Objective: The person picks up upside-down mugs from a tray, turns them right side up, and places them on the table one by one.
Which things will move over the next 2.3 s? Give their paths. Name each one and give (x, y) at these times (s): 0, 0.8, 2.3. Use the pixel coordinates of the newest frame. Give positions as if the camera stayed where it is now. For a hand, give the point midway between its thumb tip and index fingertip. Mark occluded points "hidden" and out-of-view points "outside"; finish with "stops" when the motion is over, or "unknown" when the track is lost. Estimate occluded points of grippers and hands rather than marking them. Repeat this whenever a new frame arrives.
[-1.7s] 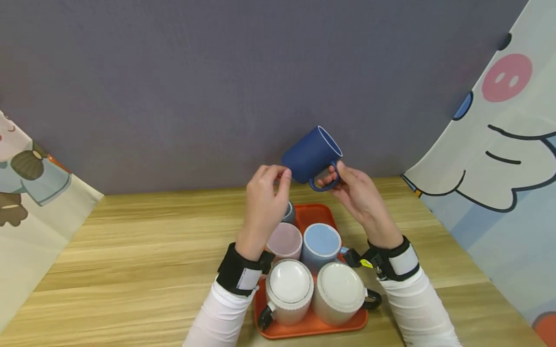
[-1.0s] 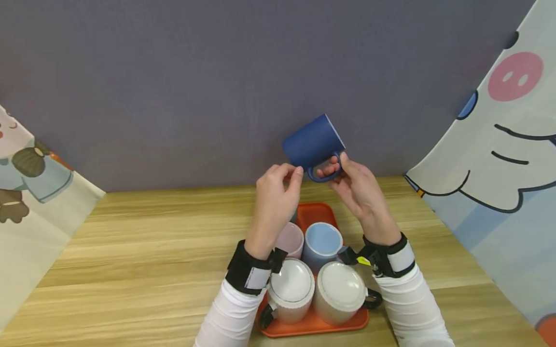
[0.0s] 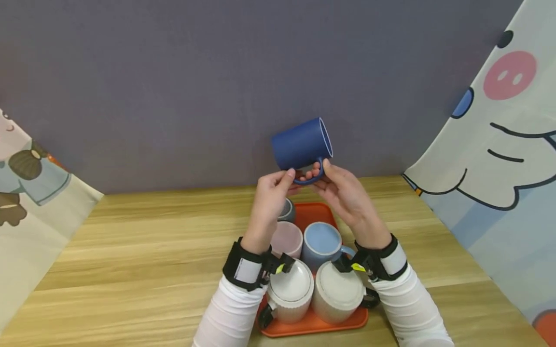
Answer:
left hand: (300, 173) (294, 167) (289, 166)
right hand: (323, 164) (320, 167) (307, 170)

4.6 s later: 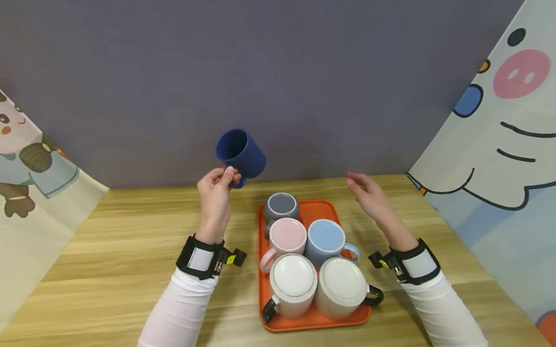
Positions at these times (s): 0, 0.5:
dark blue mug: (241, 154) (230, 162)
left hand: (233, 169) (223, 174)
right hand: (352, 177) (358, 189)

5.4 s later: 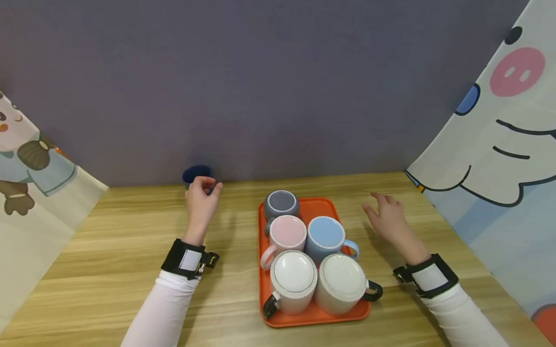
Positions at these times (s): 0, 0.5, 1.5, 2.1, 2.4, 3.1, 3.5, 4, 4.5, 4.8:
gray mug: (281, 205) (281, 205) (281, 205) (281, 205) (281, 205) (280, 205) (280, 205) (281, 204) (278, 199) (274, 193)
left hand: (217, 183) (238, 193) (265, 218) (272, 225) (274, 225) (271, 223) (271, 224) (271, 220) (269, 213) (264, 206)
right hand: (374, 200) (367, 199) (351, 197) (344, 197) (339, 196) (333, 194) (333, 193) (333, 192) (333, 186) (334, 183)

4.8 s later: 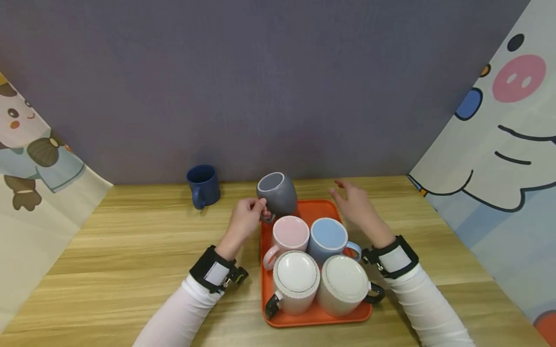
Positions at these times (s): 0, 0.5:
gray mug: (277, 194) (272, 181)
left hand: (268, 207) (262, 194)

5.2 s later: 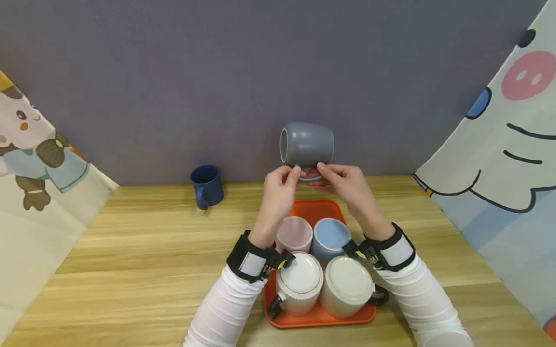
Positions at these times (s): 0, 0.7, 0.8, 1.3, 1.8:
gray mug: (307, 146) (303, 147) (302, 146) (296, 146) (291, 137)
left hand: (304, 171) (304, 174) (303, 174) (296, 170) (274, 174)
right hand: (318, 167) (320, 164) (320, 163) (316, 156) (304, 149)

